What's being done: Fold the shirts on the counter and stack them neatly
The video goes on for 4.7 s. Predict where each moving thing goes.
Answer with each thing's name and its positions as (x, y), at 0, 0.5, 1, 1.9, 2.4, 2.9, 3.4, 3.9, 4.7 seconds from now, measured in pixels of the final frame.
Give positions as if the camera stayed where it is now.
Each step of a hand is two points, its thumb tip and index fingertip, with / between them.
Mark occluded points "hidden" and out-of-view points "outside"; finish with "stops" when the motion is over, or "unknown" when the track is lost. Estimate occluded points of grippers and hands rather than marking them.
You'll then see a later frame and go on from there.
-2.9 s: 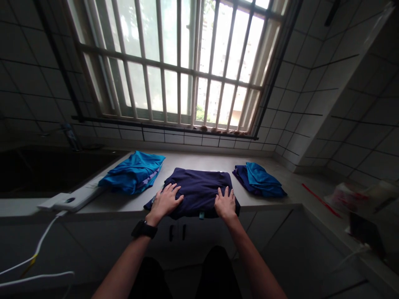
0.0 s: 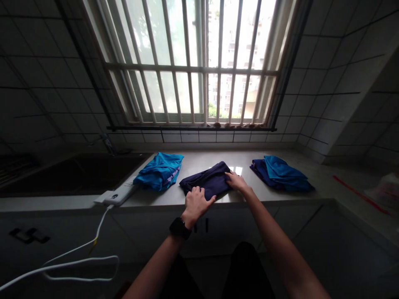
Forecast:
dark purple-navy shirt: (207, 180) (206, 188) (163, 166) (164, 171) (160, 170) stops
left hand: (213, 194)/(204, 192) (187, 189)/(190, 181) (150, 170)/(142, 168) (157, 170)/(159, 168) (148, 160)/(150, 161) (164, 160)/(160, 154) (170, 154)/(166, 150) (196, 186)/(198, 185) (196, 185)/(197, 183)
right hand: (227, 180)/(225, 174) (218, 173)/(215, 169) (169, 145)/(169, 133) (178, 181)/(175, 172) (222, 185)/(218, 185) stops

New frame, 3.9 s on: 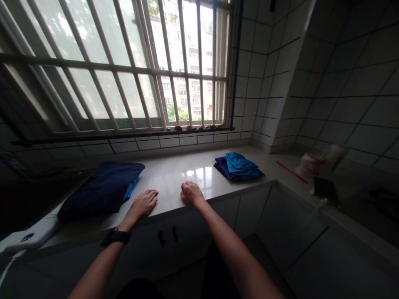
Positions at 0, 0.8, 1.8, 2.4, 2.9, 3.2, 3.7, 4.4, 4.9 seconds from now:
turquoise T-shirt with white print: (241, 164) (241, 164) (235, 164) (184, 171) (177, 175) (181, 177) (186, 188) stops
left hand: (156, 197)/(160, 195) (157, 196)/(159, 193) (156, 197)/(160, 193) (156, 197)/(160, 195) (159, 195)/(161, 196) (164, 195)/(161, 190) (161, 194)/(156, 185) (161, 197)/(161, 194) (161, 197)/(161, 194)
right hand: (182, 191)/(181, 190) (181, 191)/(182, 190) (226, 146)/(228, 148) (190, 123)/(191, 127) (172, 98)/(169, 99) (172, 145)/(168, 139) (187, 185)/(189, 185) (187, 184)/(189, 187) (187, 181)/(191, 176)

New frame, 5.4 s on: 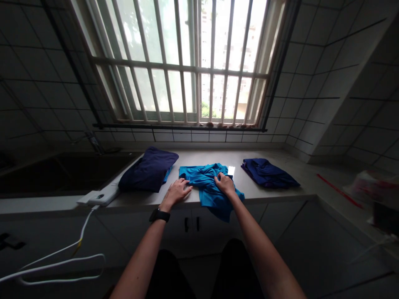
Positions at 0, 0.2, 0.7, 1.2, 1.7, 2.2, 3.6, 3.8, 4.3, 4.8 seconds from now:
turquoise T-shirt with white print: (211, 184) (211, 184) (211, 184) (211, 184) (207, 187) (214, 186) (212, 199) (215, 199) (207, 215) (206, 207)
left hand: (191, 187)/(190, 183) (191, 187)/(191, 183) (191, 187)/(191, 183) (190, 185)/(189, 178) (189, 184)/(186, 174) (195, 190)/(193, 184) (181, 181)/(183, 178) (180, 183)/(183, 179) (187, 186)/(187, 185) (179, 178)/(178, 179)
right hand: (215, 177)/(217, 179) (216, 177)/(219, 174) (216, 177)/(217, 180) (214, 178)/(217, 180) (216, 157)/(217, 159) (221, 151)/(219, 149) (207, 189)/(205, 176) (204, 195)/(201, 192) (206, 218)/(204, 209) (222, 168)/(219, 167)

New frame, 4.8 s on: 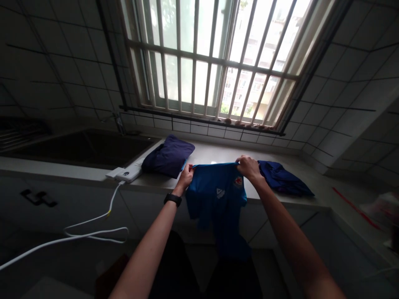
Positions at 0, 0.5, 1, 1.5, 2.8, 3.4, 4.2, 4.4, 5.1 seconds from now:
turquoise T-shirt with white print: (218, 199) (216, 169) (220, 176) (220, 186) (222, 188) (221, 188) (219, 188) (220, 189) (223, 188)
left hand: (195, 168)/(194, 169) (198, 115)/(195, 115) (206, 127)/(202, 128) (209, 166)/(210, 158) (209, 174)/(208, 168) (208, 174)/(207, 168) (211, 170)/(210, 165) stops
right hand: (238, 166)/(235, 164) (233, 152)/(232, 149) (242, 162)/(235, 155) (246, 162)/(244, 158) (255, 161)/(247, 155) (228, 173)/(228, 170) (241, 173)/(238, 166) (247, 176)/(249, 174) (274, 167)/(273, 160)

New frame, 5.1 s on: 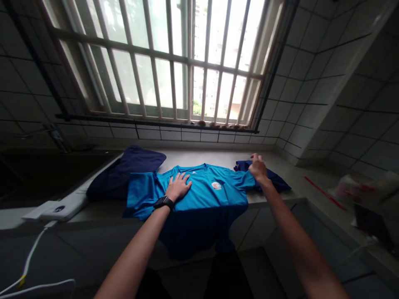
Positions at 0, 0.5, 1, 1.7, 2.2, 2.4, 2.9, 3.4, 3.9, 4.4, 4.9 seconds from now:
left hand: (190, 182)/(190, 175) (191, 182)/(190, 175) (192, 178)/(192, 171) (187, 183)/(183, 176) (186, 183)/(183, 175) (186, 183)/(183, 175) (186, 183)/(183, 176) (185, 179)/(182, 174) (138, 179)/(136, 180) (172, 197)/(167, 191) (184, 198)/(179, 195)
right hand: (252, 167)/(250, 159) (204, 181)/(203, 173) (203, 176)/(208, 170) (228, 171)/(229, 166) (240, 172)/(240, 171) (234, 162)/(232, 160) (219, 183)/(218, 177) (214, 181)/(214, 176) unknown

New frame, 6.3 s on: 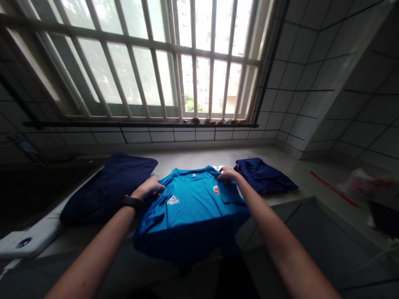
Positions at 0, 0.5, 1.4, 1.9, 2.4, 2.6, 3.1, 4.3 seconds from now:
turquoise T-shirt with white print: (195, 210) (192, 194) (194, 201) (194, 194) (194, 200) (194, 200) (193, 197) (202, 192)
left hand: (165, 190)/(161, 186) (160, 151)/(165, 149) (160, 210)/(168, 204) (145, 201)/(153, 194) (149, 208)/(157, 200) (169, 201)/(170, 190) (169, 200)/(165, 191) (180, 227)/(175, 208)
right hand: (216, 181)/(217, 175) (217, 150)/(215, 150) (235, 196)/(225, 191) (239, 193)/(235, 192) (244, 193)/(233, 183) (228, 187)/(224, 178) unknown

